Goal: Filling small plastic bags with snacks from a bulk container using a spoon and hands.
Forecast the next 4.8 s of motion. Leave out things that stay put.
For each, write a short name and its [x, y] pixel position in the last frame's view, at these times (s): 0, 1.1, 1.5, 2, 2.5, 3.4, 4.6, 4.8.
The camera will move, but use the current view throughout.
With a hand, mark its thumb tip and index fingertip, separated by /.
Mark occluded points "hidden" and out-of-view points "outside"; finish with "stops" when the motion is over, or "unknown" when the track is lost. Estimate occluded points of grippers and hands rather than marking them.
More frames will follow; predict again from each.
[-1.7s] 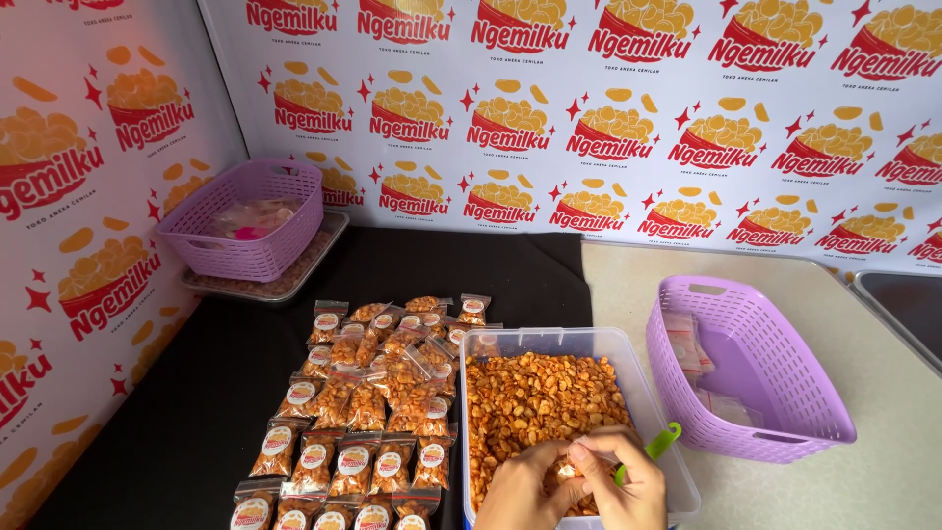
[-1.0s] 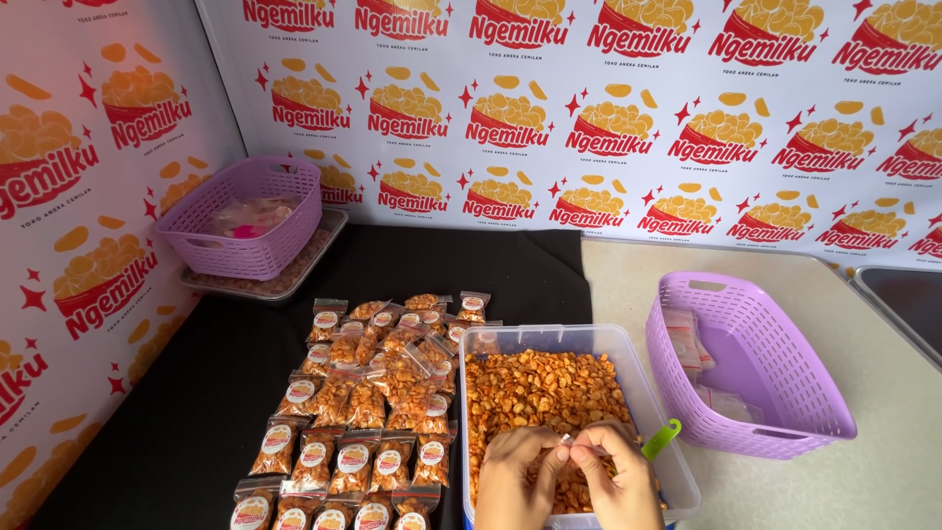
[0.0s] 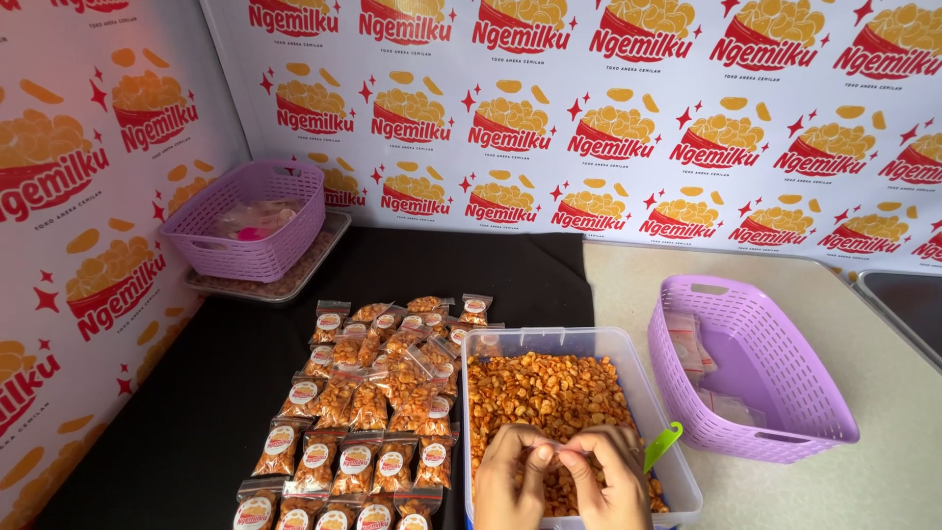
small zip bag of snacks: [558, 459] [404, 325] [401, 326] stops
small zip bag of snacks: hidden hidden hidden [744, 413] [725, 394] [581, 400] [561, 368] [576, 391]
left hand: [549, 442]/[549, 450] [408, 313]/[388, 291] [429, 314]/[415, 299] [546, 350]/[548, 332] [588, 383]/[587, 368] [578, 400]/[585, 403] [573, 411]/[572, 407] [569, 404]/[559, 403]
right hand: [566, 450]/[568, 457] [629, 419]/[622, 403] [729, 401]/[710, 400] [712, 404]/[713, 400] [713, 390]/[712, 393] [596, 393]/[587, 389] [587, 402]/[580, 394] [586, 408]/[592, 411]

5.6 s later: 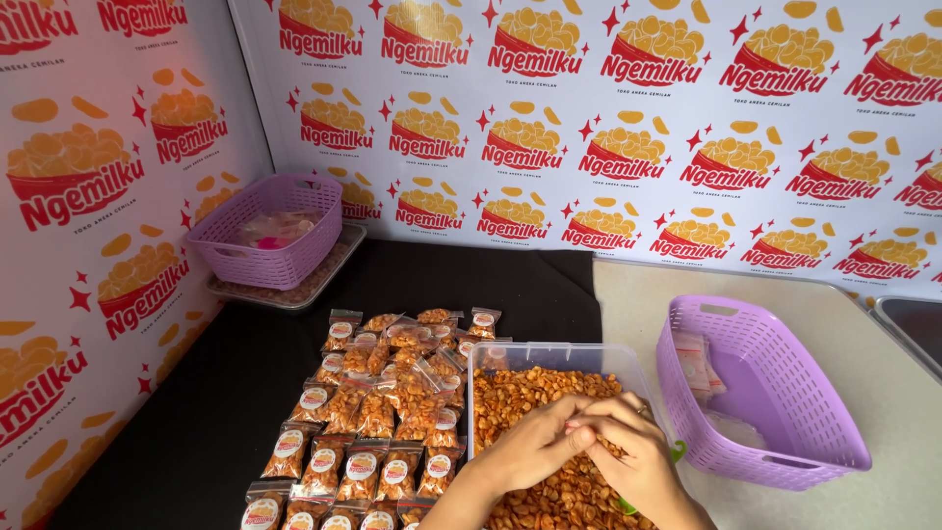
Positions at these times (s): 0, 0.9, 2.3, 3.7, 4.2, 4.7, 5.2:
small zip bag of snacks: [577, 423] [518, 366] [513, 374] [502, 363] [499, 363] stops
green plastic spoon: [653, 476] [639, 485] [561, 380] [561, 346] [530, 398] [526, 415] [528, 421]
left hand: [594, 433]/[600, 419] [518, 369]/[528, 356] [526, 381]/[516, 360] [511, 374]/[498, 347] [507, 372]/[497, 352] [505, 371]/[492, 348] [508, 375]/[498, 355]
right hand: [576, 433]/[571, 419] [658, 487]/[663, 475] [579, 379]/[573, 381] [584, 354]/[575, 345] [540, 399]/[537, 398] [516, 431]/[511, 437] [536, 425]/[526, 421]

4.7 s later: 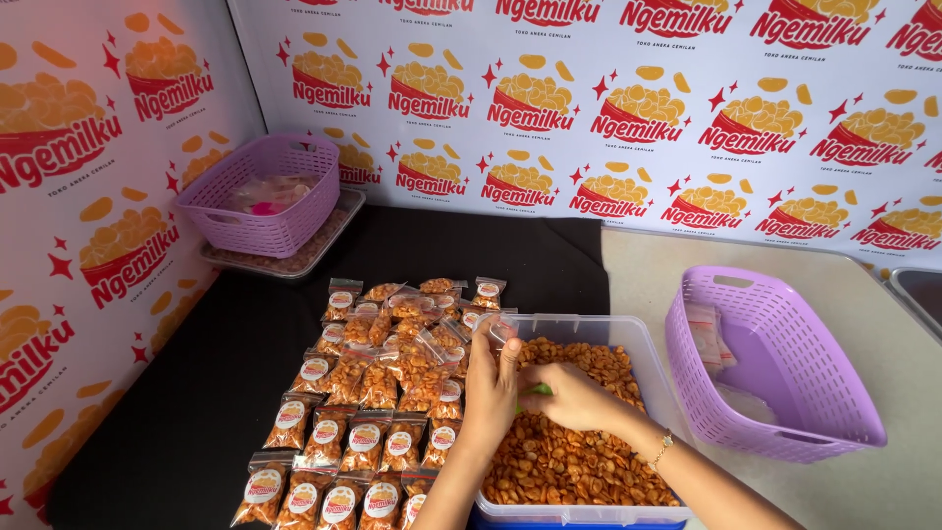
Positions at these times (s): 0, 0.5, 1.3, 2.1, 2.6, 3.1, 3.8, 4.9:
small zip bag of snacks: [502, 334] [501, 336] [532, 352] [501, 335] [500, 334] [501, 334] [528, 359] [518, 347]
green plastic spoon: [539, 389] [537, 393] [552, 344] [530, 364] [528, 381] [531, 385] [568, 328] [557, 321]
left hand: [512, 341]/[498, 317] [515, 345]/[504, 324] [551, 365]/[542, 340] [509, 343]/[502, 323] [507, 342]/[499, 321] [508, 342]/[500, 324] [542, 372]/[510, 334] [527, 355]/[511, 336]
right hand: [522, 401]/[517, 406] [542, 394]/[531, 390] [572, 347]/[554, 337] [536, 365]/[525, 368] [525, 387]/[514, 394] [524, 392]/[512, 388] [578, 331]/[566, 328] [576, 319]/[568, 319]

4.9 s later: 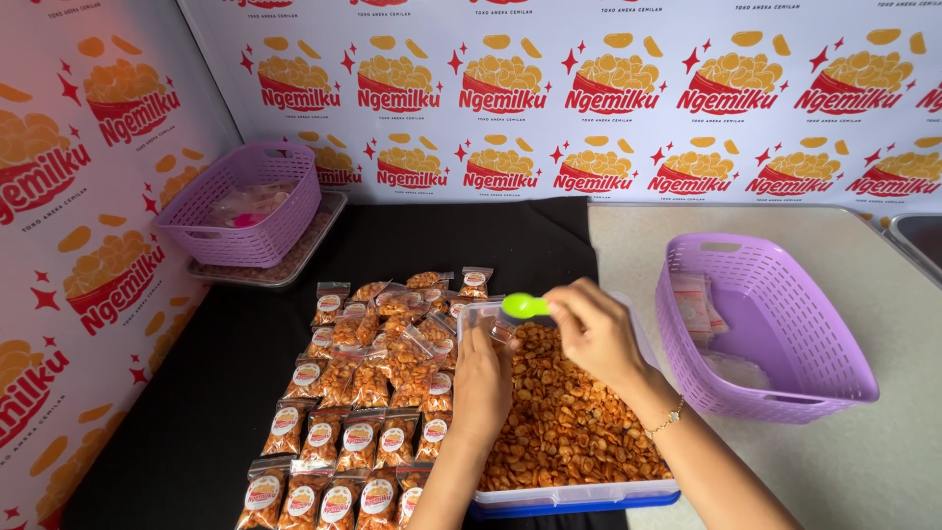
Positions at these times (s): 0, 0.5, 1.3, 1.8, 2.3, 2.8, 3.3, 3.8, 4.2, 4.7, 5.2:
small zip bag of snacks: [503, 334] [497, 328] [494, 329] [510, 341] [507, 347] [501, 343] [491, 345] [496, 350] [508, 348] [511, 353] [512, 357]
green plastic spoon: [536, 306] [528, 381] [544, 348] [541, 321] [518, 325] [525, 320] [546, 353] [535, 379] [548, 333] [540, 332] [520, 342]
left hand: [512, 341]/[496, 325] [510, 337]/[489, 312] [507, 336]/[485, 312] [526, 351]/[503, 331] [526, 348]/[503, 327] [514, 337]/[505, 326] [456, 329]/[509, 328] [531, 349]/[508, 340] [522, 357]/[510, 342] [527, 364]/[509, 344] [544, 362]/[524, 343]
right hand: [555, 302]/[547, 303] [528, 372]/[525, 376] [542, 347]/[533, 345] [551, 318]/[546, 309] [542, 324]/[533, 330] [551, 315]/[546, 321] [555, 337]/[547, 338] [531, 361]/[527, 364] [566, 323]/[557, 326] [550, 320]/[541, 315] [554, 338]/[537, 339]

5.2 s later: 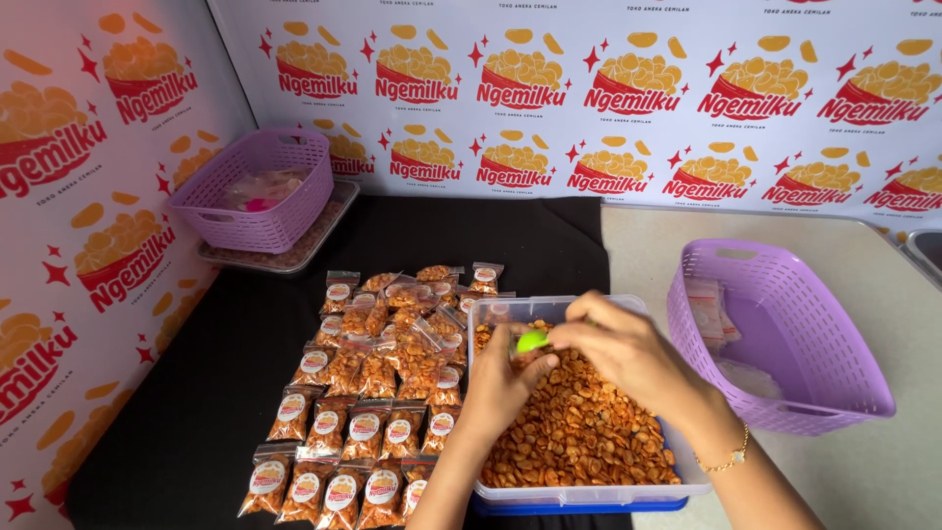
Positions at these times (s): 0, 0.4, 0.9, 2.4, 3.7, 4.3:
small zip bag of snacks: [524, 355] [528, 351] [536, 348] [593, 407] [589, 424] [583, 423]
green plastic spoon: [537, 340] [637, 343] [634, 398] hidden [671, 398] [671, 398]
left hand: [557, 361]/[537, 341] [548, 349]/[545, 336] [544, 343]/[559, 350] [574, 392]/[582, 387] [585, 412]/[591, 403] [589, 412]/[583, 414]
right hand: [571, 337]/[553, 338] [648, 345]/[653, 333] [659, 394]/[659, 391] [621, 402]/[612, 393] [606, 414]/[601, 411] [589, 415]/[590, 418]

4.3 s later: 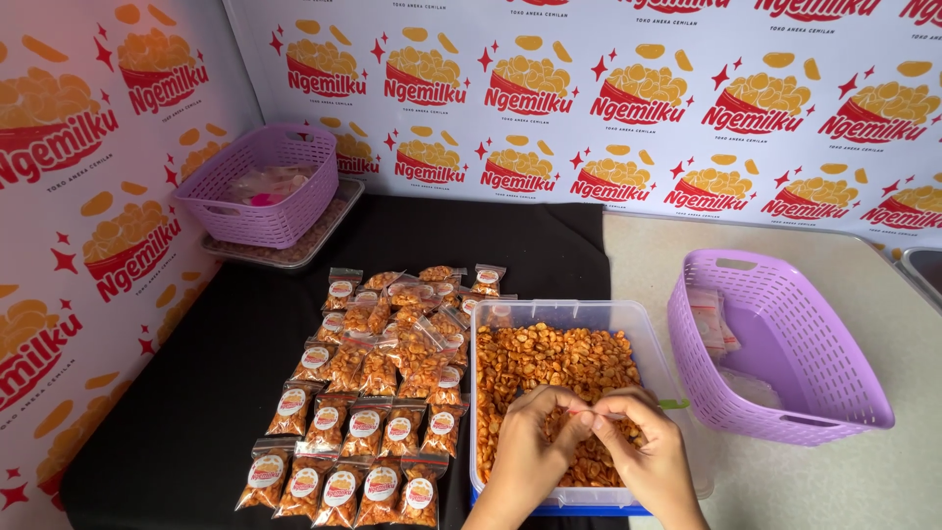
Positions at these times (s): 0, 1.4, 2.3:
left hand: [593, 415]/[586, 417] [584, 406]/[572, 415] [602, 434]/[592, 404]
right hand: [592, 417]/[592, 421] [600, 411]/[598, 413] [620, 408]/[614, 405]

